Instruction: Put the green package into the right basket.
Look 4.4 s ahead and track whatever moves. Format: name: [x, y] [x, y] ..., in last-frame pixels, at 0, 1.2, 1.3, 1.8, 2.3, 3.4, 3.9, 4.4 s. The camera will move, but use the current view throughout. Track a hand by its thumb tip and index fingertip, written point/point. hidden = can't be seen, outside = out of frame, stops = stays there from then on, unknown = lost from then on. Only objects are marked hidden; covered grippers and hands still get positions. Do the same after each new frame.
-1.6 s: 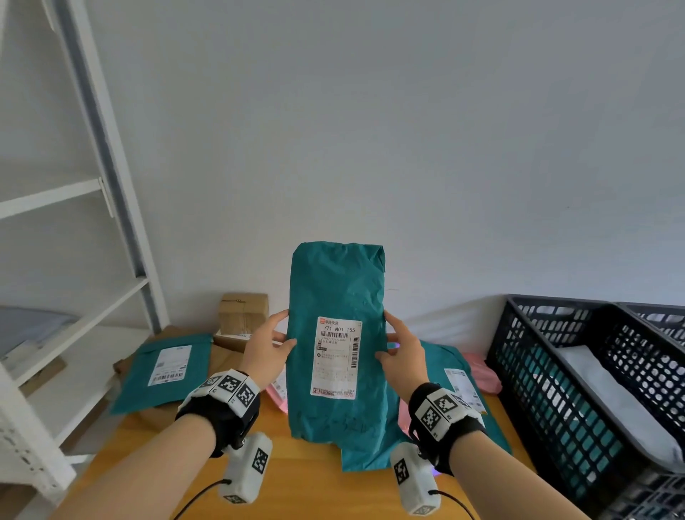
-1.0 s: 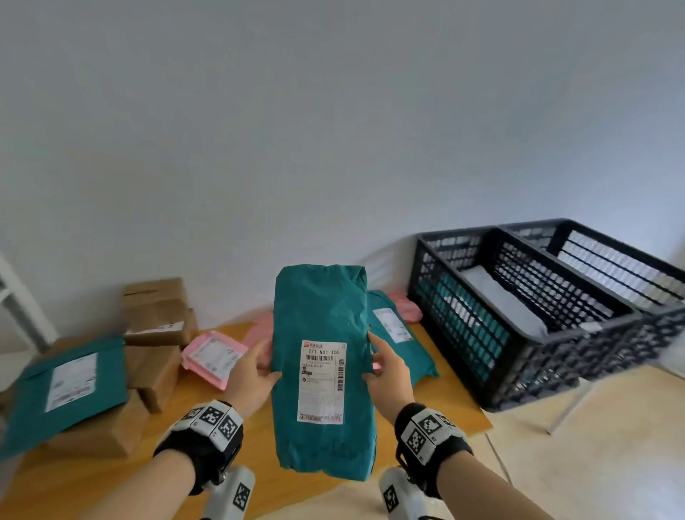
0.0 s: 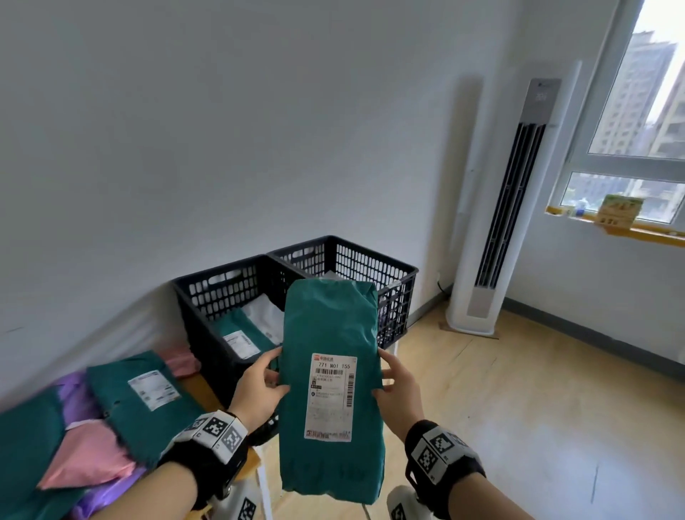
bulky green package: [332, 388] [387, 218] [383, 217] [367, 234] [350, 262] [325, 283] [327, 288] [326, 297]
left hand: [289, 387]/[284, 348] [359, 230]/[359, 222] [355, 231]/[357, 224] [335, 244]/[340, 238] [323, 270]/[324, 270] [322, 295]/[305, 295] [350, 309]/[327, 295] [350, 314]/[327, 302]
right hand: [380, 391]/[373, 350] [409, 229]/[406, 209] [403, 227]/[399, 209] [373, 241]/[365, 231] [350, 265]/[347, 263] [337, 290]/[325, 287] [341, 298]/[329, 290] [341, 308]/[328, 299]

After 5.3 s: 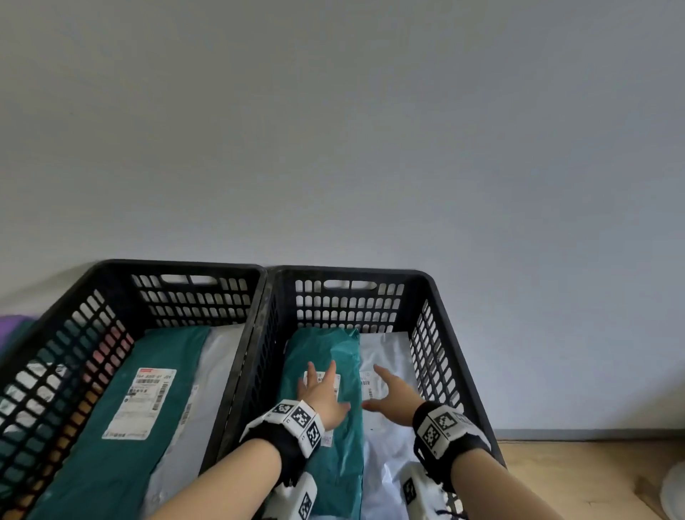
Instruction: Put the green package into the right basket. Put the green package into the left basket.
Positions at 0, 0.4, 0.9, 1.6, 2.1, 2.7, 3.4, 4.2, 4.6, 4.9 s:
left hand: [347, 402]/[330, 357] [339, 329]/[313, 294] [72, 288]/[36, 237] outside outside outside outside outside outside outside
right hand: [362, 403]/[376, 362] [350, 336]/[361, 298] [177, 263]/[192, 215] outside outside outside outside outside outside outside

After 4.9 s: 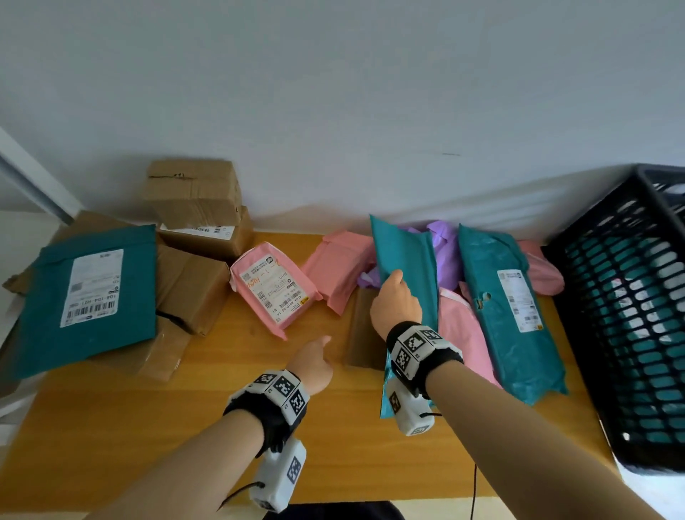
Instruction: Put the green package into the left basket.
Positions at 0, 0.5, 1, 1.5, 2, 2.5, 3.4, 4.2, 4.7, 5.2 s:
flat green package: [411, 295] [443, 296] [449, 309] [434, 322] [302, 306] [268, 156] [143, 108] [311, 209] [534, 366] outside
left hand: [323, 356]/[328, 327] [370, 337]/[370, 305] [380, 275]/[378, 216] [334, 301]/[333, 285] [239, 285]/[247, 283] [162, 216]/[151, 206] [36, 177]/[25, 121] [223, 242]/[227, 205] [435, 356]/[454, 326] outside
right hand: [386, 294]/[391, 283] [466, 299]/[460, 277] [482, 292]/[449, 265] [372, 307]/[335, 278] [312, 304]/[301, 238] [335, 242]/[398, 187] [259, 193]/[273, 110] [368, 279]/[389, 222] [577, 452]/[615, 413] outside

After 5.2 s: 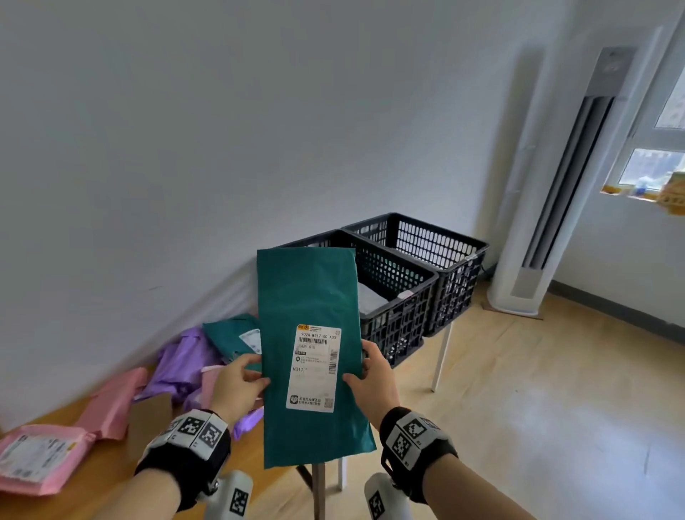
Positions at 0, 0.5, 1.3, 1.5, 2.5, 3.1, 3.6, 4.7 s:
flat green package: [312, 356] [390, 287] [370, 221] [367, 232] [343, 294] [354, 306] stops
left hand: [266, 382]/[267, 362] [358, 305]/[357, 289] [348, 226]/[344, 208] [348, 232]/[344, 218] [337, 289]/[326, 283] [348, 306]/[338, 300] [361, 308]/[329, 296] [354, 315]/[331, 306]
right hand: [345, 375]/[349, 343] [430, 311]/[441, 278] [397, 224]/[398, 208] [390, 234]/[390, 221] [361, 281]/[360, 268] [364, 294]/[366, 280] [359, 308]/[342, 283] [357, 309]/[341, 289]

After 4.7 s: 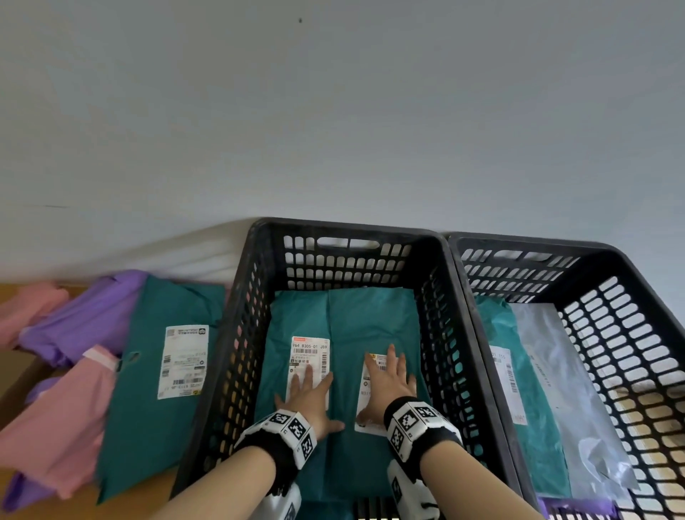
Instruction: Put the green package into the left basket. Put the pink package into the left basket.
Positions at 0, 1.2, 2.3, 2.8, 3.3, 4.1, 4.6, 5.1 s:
left hand: [342, 424]/[329, 368] [315, 364]/[293, 293] outside outside outside outside outside outside
right hand: [358, 415]/[370, 348] [288, 321]/[303, 306] outside outside outside outside outside outside

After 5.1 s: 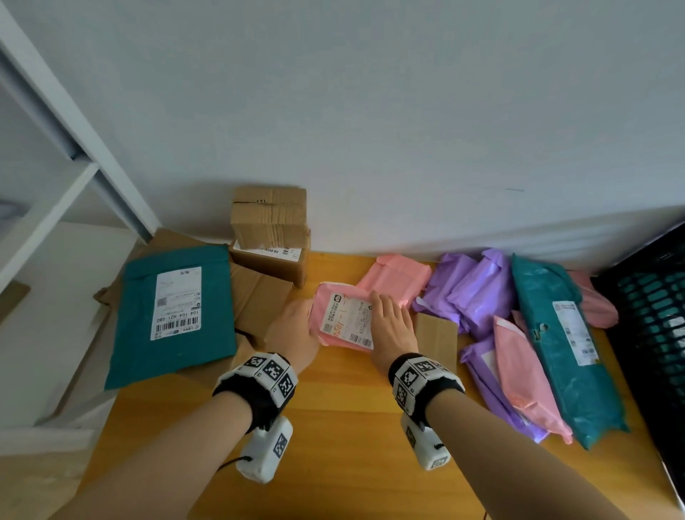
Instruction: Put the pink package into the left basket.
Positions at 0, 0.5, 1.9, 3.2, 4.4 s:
small pink package with white label: [347, 317] [349, 361] [377, 306] [499, 341] outside
left hand: [321, 320]/[318, 302] [347, 347]/[347, 312] [344, 354]/[325, 274] [442, 374]/[453, 285] outside
right hand: [371, 338]/[374, 287] [394, 390]/[369, 328] [425, 343]/[445, 275] [539, 390]/[577, 325] outside

